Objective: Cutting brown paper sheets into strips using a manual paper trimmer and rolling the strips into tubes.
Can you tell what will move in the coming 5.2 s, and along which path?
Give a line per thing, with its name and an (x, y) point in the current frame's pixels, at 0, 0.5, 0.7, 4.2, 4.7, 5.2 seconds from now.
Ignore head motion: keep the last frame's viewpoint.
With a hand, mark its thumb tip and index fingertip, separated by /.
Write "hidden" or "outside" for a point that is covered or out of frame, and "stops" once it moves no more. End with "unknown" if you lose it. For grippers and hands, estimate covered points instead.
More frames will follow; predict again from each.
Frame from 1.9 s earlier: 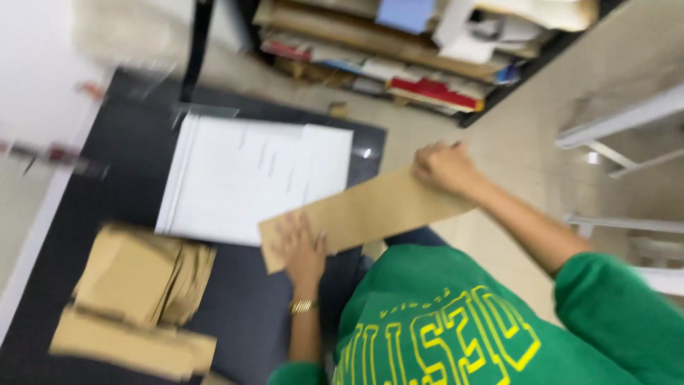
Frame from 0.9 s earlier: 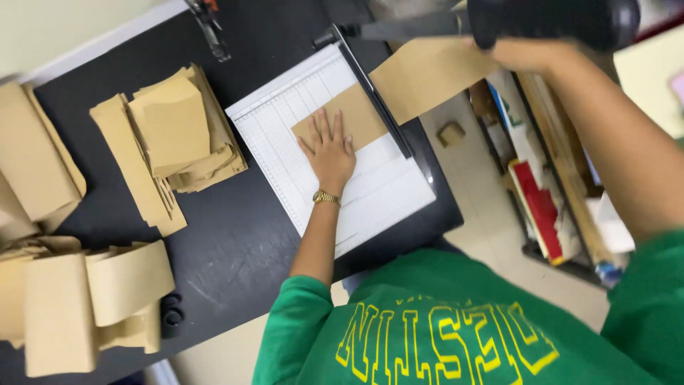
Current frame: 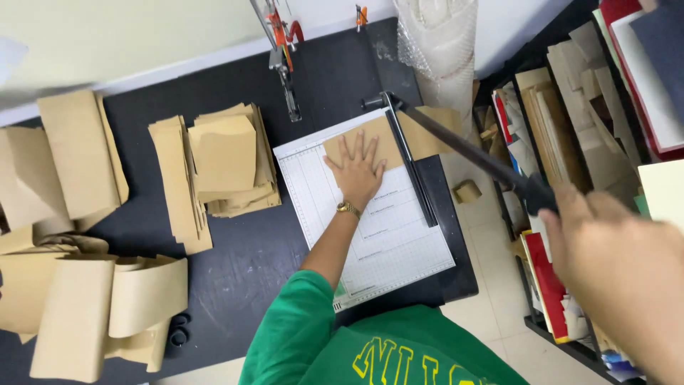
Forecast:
black trimmer blade arm with handle: (492, 166) (478, 208) (471, 223) (464, 158) stops
brown paper strip: (393, 141) (402, 133) (411, 133) hidden outside (249, 339)
rectangular brown paper piece: hidden hidden hidden (199, 127) (224, 159) (230, 156)
left hand: (385, 159)/(377, 136) (386, 153)/(377, 129) (414, 107)/(408, 89) unknown
right hand: (547, 217)/(566, 196) (509, 279)/(522, 283) (490, 294)/(498, 298) (224, 203)/(209, 199) (236, 201)/(232, 184) (376, 206)/(370, 200)

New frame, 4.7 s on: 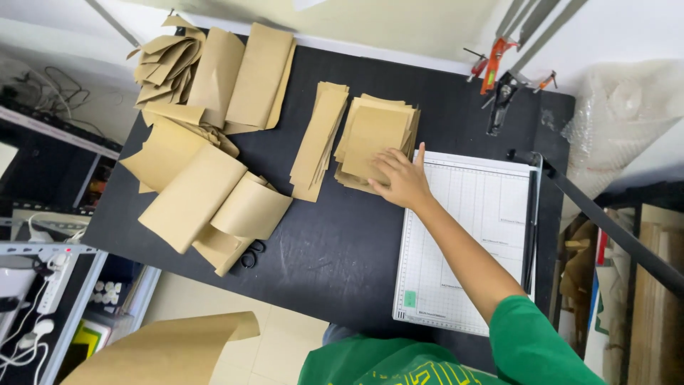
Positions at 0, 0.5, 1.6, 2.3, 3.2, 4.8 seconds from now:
black trimmer blade arm with handle: (620, 235) (620, 235) outside outside outside hidden
brown paper strip: (160, 351) (395, 297) (484, 310) (511, 204) (531, 199) (440, 289)
left hand: (86, 381)/(80, 362) (335, 299)/(337, 286) (440, 287)/(462, 285) (504, 208)/(519, 191) (532, 191)/(532, 171) (429, 246)/(423, 230)
right hand: (368, 181)/(372, 165) (501, 251)/(495, 243) outside outside outside unknown

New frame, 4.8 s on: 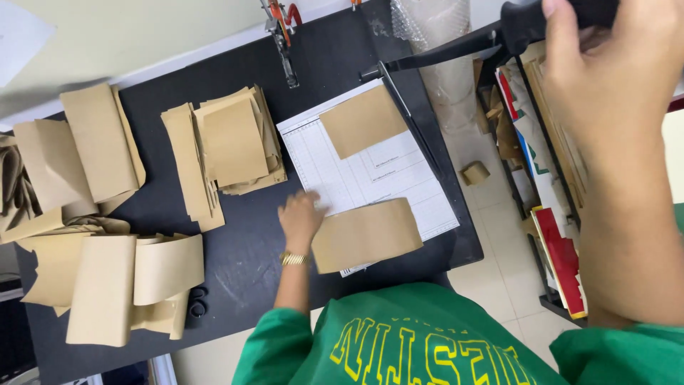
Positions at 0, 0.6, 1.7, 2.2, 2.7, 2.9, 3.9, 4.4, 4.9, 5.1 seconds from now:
black trimmer blade arm with handle: hidden (482, 55) hidden hidden (424, 69) (491, 62) (489, 122) (494, 92) (494, 96) (491, 131)
brown paper strip: (367, 234) (367, 234) (367, 234) (367, 234) (381, 223) (386, 185) (386, 113) (387, 113) stops
rectangular brown paper piece: (363, 121) (363, 136) (241, 135) (235, 130) (239, 141) stops
left hand: (329, 206)/(319, 196) (352, 162)/(353, 163) (254, 140)/(247, 123) (238, 130)/(228, 110) (372, 247)/(382, 224) (386, 205)/(390, 183) (393, 125)/(389, 105) (395, 123)/(389, 101) (391, 119)/(383, 95) (392, 119)/(383, 94)

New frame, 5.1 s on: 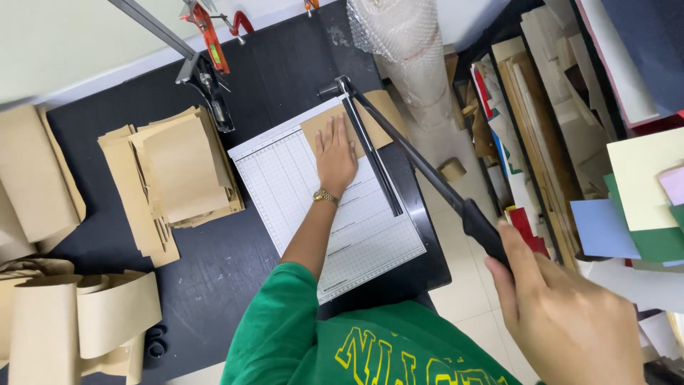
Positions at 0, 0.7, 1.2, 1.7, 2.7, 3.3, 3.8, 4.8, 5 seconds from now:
black trimmer blade arm with handle: (444, 187) (423, 209) (415, 210) (426, 205) (429, 175) (422, 143) stops
brown paper strip: (353, 126) (370, 120) (378, 119) (362, 145) (334, 248) (344, 294) (348, 293) (330, 320) (226, 254)
small square brown paper piece: hidden hidden (316, 129) (316, 129) (333, 194) (344, 245) (348, 248) (331, 287) (235, 229)
left hand: (352, 140)/(342, 114) (356, 124)/(348, 98) (387, 109)/(377, 85) (345, 126)/(339, 132) (331, 227)/(325, 217) (334, 275)/(325, 269) (337, 285)/(330, 268) (317, 314)/(306, 284) (207, 255)/(181, 241)
right hand: (494, 259)/(508, 225) (450, 295)/(454, 282) (451, 300)/(444, 274) (454, 296)/(460, 263) (457, 276)/(513, 251) (359, 307)/(365, 310) (350, 285)/(359, 274) (345, 322)/(352, 306) (292, 310)/(305, 278)

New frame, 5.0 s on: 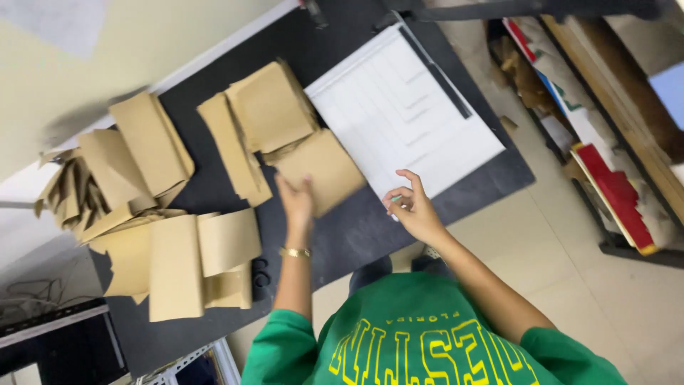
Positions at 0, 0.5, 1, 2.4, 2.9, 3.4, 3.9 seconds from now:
brown paper strip: (321, 171) (270, 104) (270, 103) (264, 100) stops
small square brown paper piece: (318, 169) (279, 110) (281, 110) hidden hidden hidden hidden
long curled brown paper strip: (175, 267) (175, 267) (175, 267) (180, 261) (184, 229) (33, 300) (79, 283)
left hand: (306, 172)/(281, 166) (277, 116)/(279, 92) (269, 108)/(273, 92) (218, 277)/(194, 246) (137, 273)/(130, 250) outside outside
right hand: (390, 207)/(398, 175) (449, 240)/(456, 231) (477, 234)/(489, 226) (296, 209)/(290, 190) (346, 207)/(344, 192) (343, 210)/(341, 196) (349, 212)/(347, 198)

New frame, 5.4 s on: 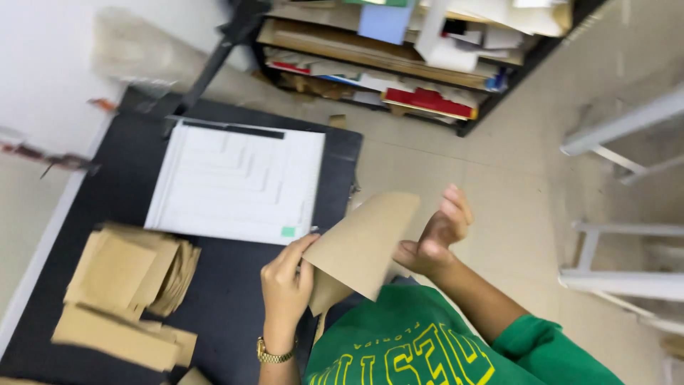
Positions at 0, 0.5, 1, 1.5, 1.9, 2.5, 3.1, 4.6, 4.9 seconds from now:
long curled brown paper strip: (358, 246) (417, 258) (417, 285) (437, 313) (402, 299) (386, 305) (387, 301) (390, 315) (377, 307)
left hand: (300, 257)/(316, 237) (414, 253)/(409, 235) (407, 265)/(408, 250) (428, 315)/(418, 291) (396, 310)/(400, 311) (381, 311)/(375, 304) (379, 300)/(376, 296) (392, 330)/(383, 320) (373, 311)/(369, 301)
right hand: (391, 242)/(432, 248) (423, 244)/(430, 240) (434, 288)/(416, 257) (446, 339)/(438, 320) (418, 298)/(417, 299) (398, 306)/(392, 298) (401, 297)/(402, 299) (398, 322)/(395, 310) (377, 330)/(382, 314)

